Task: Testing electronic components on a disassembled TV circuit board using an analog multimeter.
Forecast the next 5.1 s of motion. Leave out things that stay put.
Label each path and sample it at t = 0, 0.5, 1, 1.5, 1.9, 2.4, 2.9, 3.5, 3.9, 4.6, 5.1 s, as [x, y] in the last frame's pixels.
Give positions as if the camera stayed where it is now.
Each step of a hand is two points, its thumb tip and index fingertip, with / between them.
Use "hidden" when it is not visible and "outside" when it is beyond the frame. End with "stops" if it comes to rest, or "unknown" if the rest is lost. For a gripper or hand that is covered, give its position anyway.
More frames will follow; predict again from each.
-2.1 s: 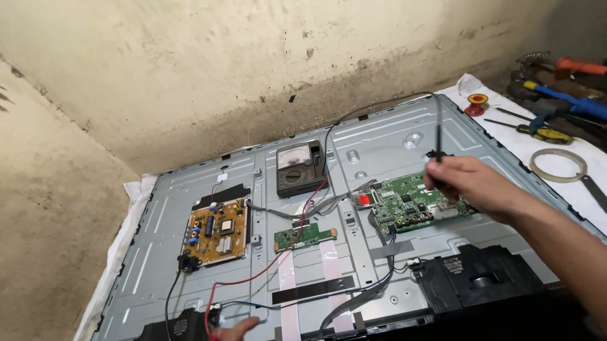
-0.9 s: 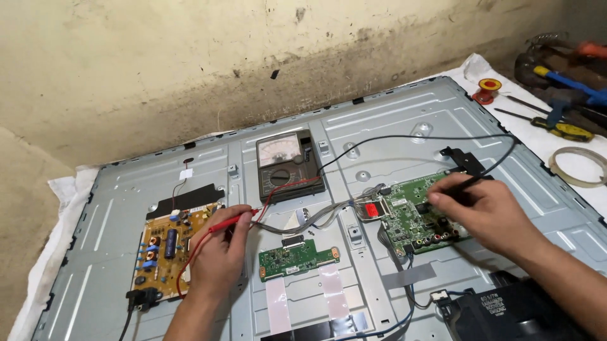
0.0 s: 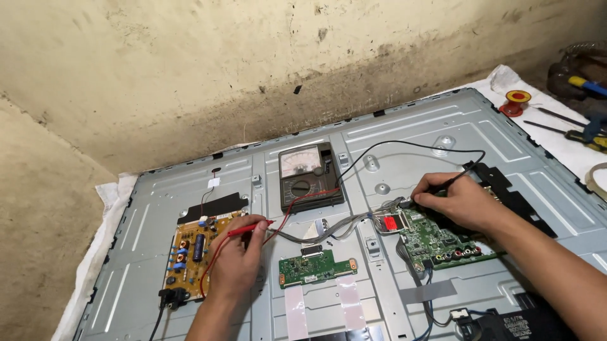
red multimeter probe: [249, 228] [246, 226] [223, 221] [219, 221] [220, 223] [221, 224] [258, 238] [274, 248] [273, 248] [271, 245] [281, 252]
left hand: [263, 226]/[265, 221] [256, 223]/[261, 218] [230, 219]/[237, 235] [228, 221]/[232, 237] [226, 225]/[229, 232] [225, 225]/[230, 229] [272, 241]/[274, 242] [285, 255]/[284, 257] [285, 253]/[284, 258] [282, 248]/[287, 251] [292, 256]/[297, 258]
right hand: [417, 197]/[416, 203] [416, 197]/[415, 204] [419, 193]/[417, 196] [419, 192]/[418, 196] [418, 192]/[420, 197] [417, 193]/[418, 198] [411, 189]/[413, 193] stops

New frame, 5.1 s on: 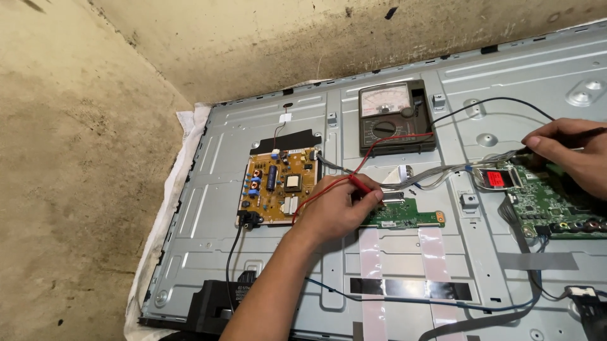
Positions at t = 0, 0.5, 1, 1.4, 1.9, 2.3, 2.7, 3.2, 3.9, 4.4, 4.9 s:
red multimeter probe: [364, 188] [362, 185] [364, 187] [373, 200] [367, 192] [353, 178] [361, 193] [363, 199] [364, 201] [366, 202] [366, 207]
black multimeter probe: [569, 142] [570, 141] [572, 142] [570, 143] [568, 144] [498, 165] [443, 183] [445, 194] [438, 193] [437, 197] [438, 202]
left hand: [379, 192]/[379, 196] [377, 190]/[377, 197] [382, 194]/[383, 196] [390, 206]/[397, 203] [383, 197]/[391, 196] [369, 178]/[377, 177] [379, 193]/[380, 190] [382, 195]/[382, 192] [383, 199]/[385, 194] [384, 201]/[383, 197] [388, 207]/[386, 203]
right hand: [530, 139]/[527, 142] [530, 138]/[528, 143] [532, 137]/[529, 143] [532, 138]/[527, 145] [531, 139]/[530, 145] [467, 168]/[449, 167] [421, 192]/[417, 195] [424, 204]/[415, 199] [417, 201]/[407, 197] [417, 203]/[405, 200] [415, 207]/[408, 209]

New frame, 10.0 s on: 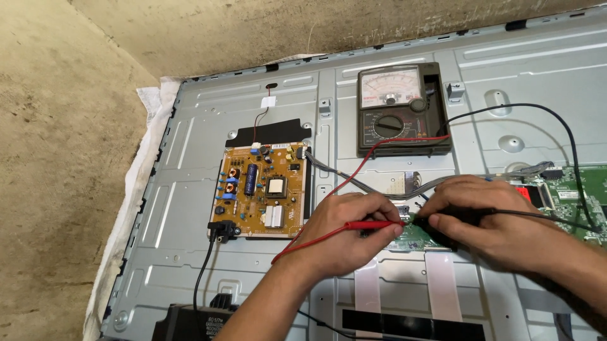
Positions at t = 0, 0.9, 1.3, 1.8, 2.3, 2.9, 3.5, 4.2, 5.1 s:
red multimeter probe: [372, 225] [374, 226] [375, 225] [376, 226] [343, 203] [355, 207] stops
black multimeter probe: [465, 213] [464, 212] [466, 213] [465, 213] [446, 225] [444, 228] [444, 230] [446, 231] [442, 227]
left hand: [396, 230]/[395, 225] [399, 232]/[397, 226] [398, 230]/[397, 225] [400, 230]/[399, 225] [366, 200]/[366, 198] [375, 217]/[372, 213] [379, 222]/[375, 218] [381, 219]/[377, 215] [374, 217]/[373, 215]
right hand: [431, 217]/[423, 218] [433, 215]/[424, 219] [433, 217]/[428, 221] [430, 218]/[425, 222] [433, 232]/[416, 217] [427, 236]/[408, 225] [426, 236]/[407, 226] [426, 237]/[407, 228] [425, 234]/[405, 221]

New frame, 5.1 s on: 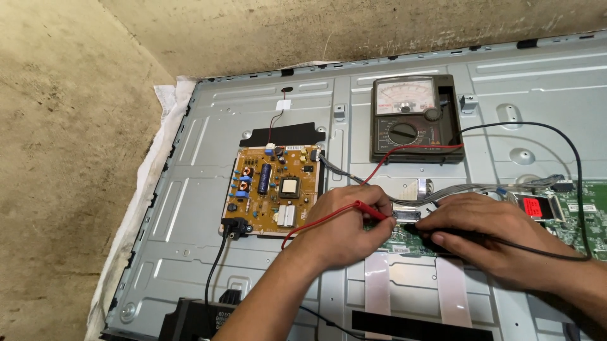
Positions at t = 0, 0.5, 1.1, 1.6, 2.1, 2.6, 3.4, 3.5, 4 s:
red multimeter probe: [374, 212] [382, 208] [377, 197] [377, 197] [377, 198] [360, 183] [367, 187] stops
black multimeter probe: [455, 233] [459, 238] [453, 244] [450, 242] [451, 242] [451, 240] [446, 244] stops
left hand: [388, 221]/[386, 219] [398, 221]/[391, 221] [397, 214]/[395, 213] [396, 214]/[392, 213] [398, 214]/[394, 214] [380, 197]/[365, 210] [383, 204]/[372, 208] stops
right hand: [438, 240]/[417, 226] [437, 243]/[415, 229] [436, 249]/[414, 234] [431, 247]/[407, 231] [431, 245]/[410, 230] [434, 244]/[417, 233] [429, 247]/[400, 229] stops

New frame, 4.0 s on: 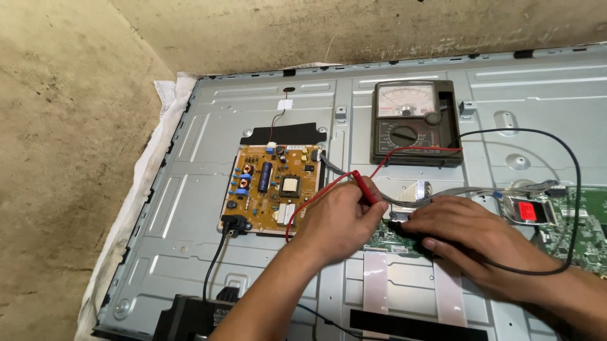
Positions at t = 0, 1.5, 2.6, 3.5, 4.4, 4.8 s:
red multimeter probe: [366, 189] [366, 185] [350, 176] [361, 184] stops
left hand: [385, 204]/[372, 213] [383, 203]/[367, 214] [370, 194]/[355, 204] [378, 204]/[366, 208] stops

